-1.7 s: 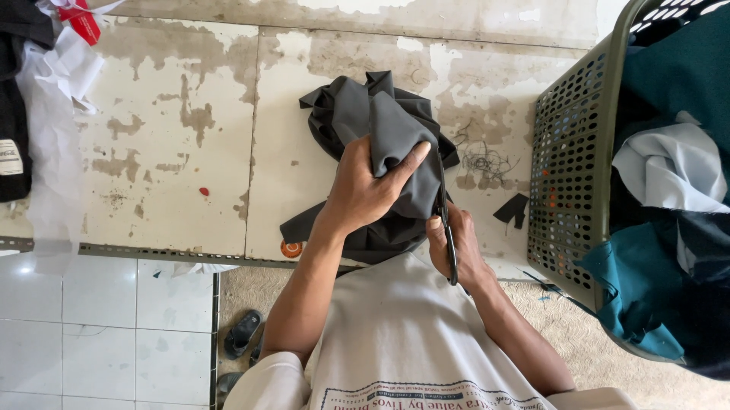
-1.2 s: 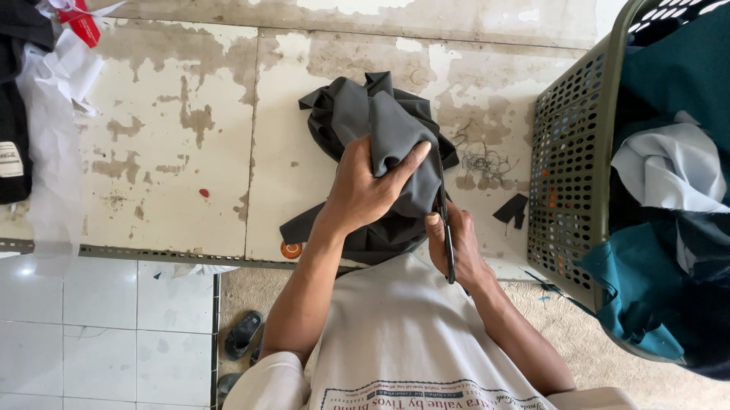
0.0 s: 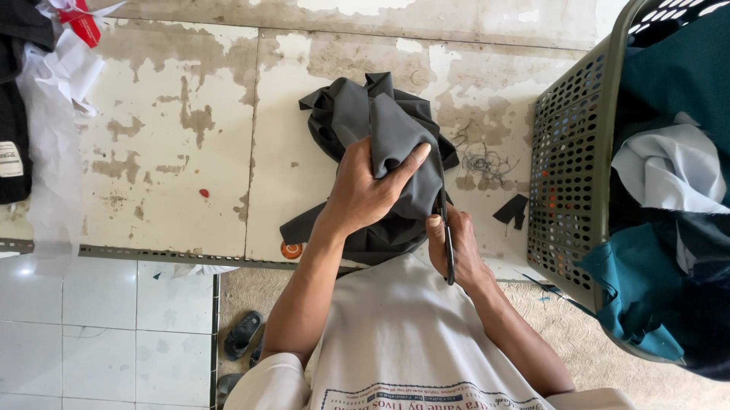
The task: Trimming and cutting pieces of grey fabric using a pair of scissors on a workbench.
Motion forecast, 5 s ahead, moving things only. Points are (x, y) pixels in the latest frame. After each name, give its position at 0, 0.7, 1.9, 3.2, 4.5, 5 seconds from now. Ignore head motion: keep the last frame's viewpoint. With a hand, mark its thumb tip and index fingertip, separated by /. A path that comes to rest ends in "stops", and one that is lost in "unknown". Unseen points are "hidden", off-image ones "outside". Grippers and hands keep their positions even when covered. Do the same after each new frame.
black-handled scissors: (446, 228) (448, 227) (448, 228) (507, 187) (467, 210) (453, 225)
left hand: (426, 152)/(392, 181) (434, 156)/(400, 186) (434, 160)/(395, 187) (434, 175)/(392, 196) (429, 176)/(392, 197) (437, 175)/(404, 196)
right hand: (437, 212)/(433, 236) (432, 217)/(435, 231) (435, 213)/(434, 232) (443, 179)/(471, 167) (436, 215)/(433, 205) (427, 229)/(430, 222)

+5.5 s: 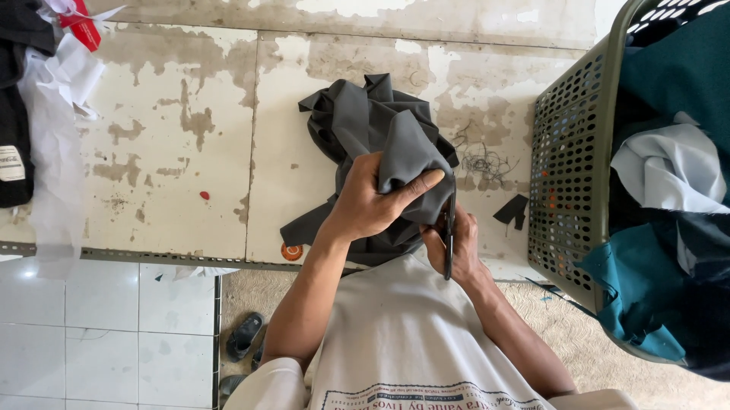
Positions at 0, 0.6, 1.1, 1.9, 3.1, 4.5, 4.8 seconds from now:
black-handled scissors: (449, 225) (450, 225) (449, 222) (457, 218) (454, 216) (485, 215) (505, 211)
left hand: (433, 180)/(403, 200) (436, 180)/(404, 200) (436, 180)/(403, 200) (438, 184)/(414, 202) (444, 187)/(427, 204) (422, 194)/(402, 204) (416, 209)/(410, 208)
right hand: (427, 227)/(435, 227) (428, 225)/(435, 227) (431, 213)/(439, 226) (426, 220)/(446, 207) (431, 215)/(448, 214) (441, 204)/(449, 200) (444, 214)/(468, 197)

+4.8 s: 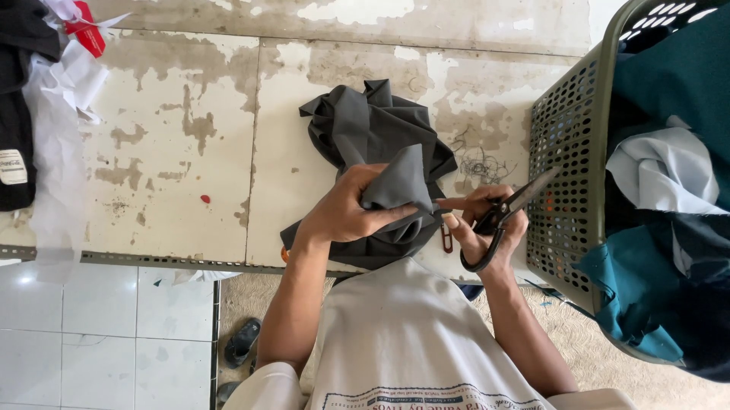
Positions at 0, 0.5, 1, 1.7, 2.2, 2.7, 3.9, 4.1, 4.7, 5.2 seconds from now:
black-handled scissors: (502, 212) (496, 212) (496, 211) (510, 202) (503, 200) (508, 198) (498, 197) (499, 194) (532, 180) (532, 173)
left hand: (415, 210)/(409, 209) (414, 221)/(411, 222) (431, 210)/(432, 201) (423, 193)/(425, 194) (428, 199)/(431, 200) (425, 203)/(428, 208) (425, 206)/(429, 213) (425, 208)/(429, 216) (425, 204)/(431, 207) (424, 193)/(430, 194)
right hand: (442, 215)/(466, 199) (430, 221)/(459, 207) (437, 207)/(464, 203) (452, 194)/(477, 192) (440, 197)/(467, 192) (448, 190)/(478, 188) (440, 191)/(466, 185) (439, 191)/(466, 185) (475, 169)/(507, 168) (512, 157)/(529, 164)

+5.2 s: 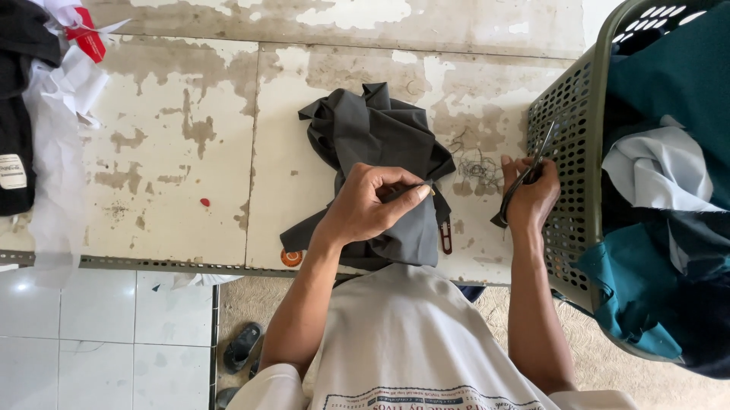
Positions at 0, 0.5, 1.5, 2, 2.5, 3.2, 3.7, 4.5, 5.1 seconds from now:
black-handled scissors: (529, 173) (464, 224) (443, 235) stops
right hand: (509, 157)/(526, 164) (437, 238)/(435, 219) (422, 245)/(427, 244) (426, 236)/(424, 246) (433, 228)/(426, 247) (431, 229)/(426, 249) (431, 239)/(429, 250) (434, 228)/(430, 250) (434, 239)/(429, 251)

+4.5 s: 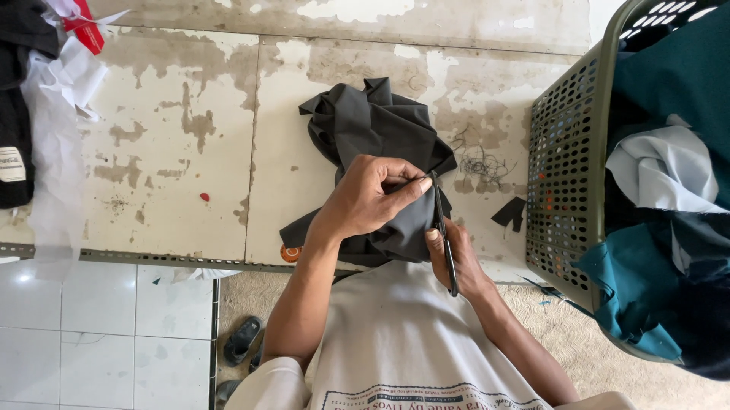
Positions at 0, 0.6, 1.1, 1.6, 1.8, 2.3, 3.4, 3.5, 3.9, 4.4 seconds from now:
dark grey fabric: (383, 151) (384, 152) (385, 152) (384, 152) (384, 152) (383, 153) (374, 176) (372, 178) (374, 180) (380, 181)
black-handled scissors: (444, 232) (446, 234) (447, 232) (446, 233) (447, 232) (467, 204) (475, 231) (476, 231) (470, 230) (469, 245)
left hand: (421, 184)/(429, 190) (427, 186)/(435, 192) (426, 185)/(434, 191) (428, 186)/(435, 193) (425, 187)/(432, 194) (416, 183)/(422, 188) (349, 191)/(353, 194) (345, 191)/(349, 194) (343, 195)/(346, 202) (345, 206)/(345, 212)
right hand: (435, 226)/(430, 248) (435, 237)/(430, 249) (442, 226)/(433, 248) (441, 234)/(432, 248) (443, 226)/(434, 248) (446, 194)/(450, 200) (468, 231)/(483, 226) (463, 233)/(480, 228) (467, 237)/(483, 228) (451, 207)/(460, 210)

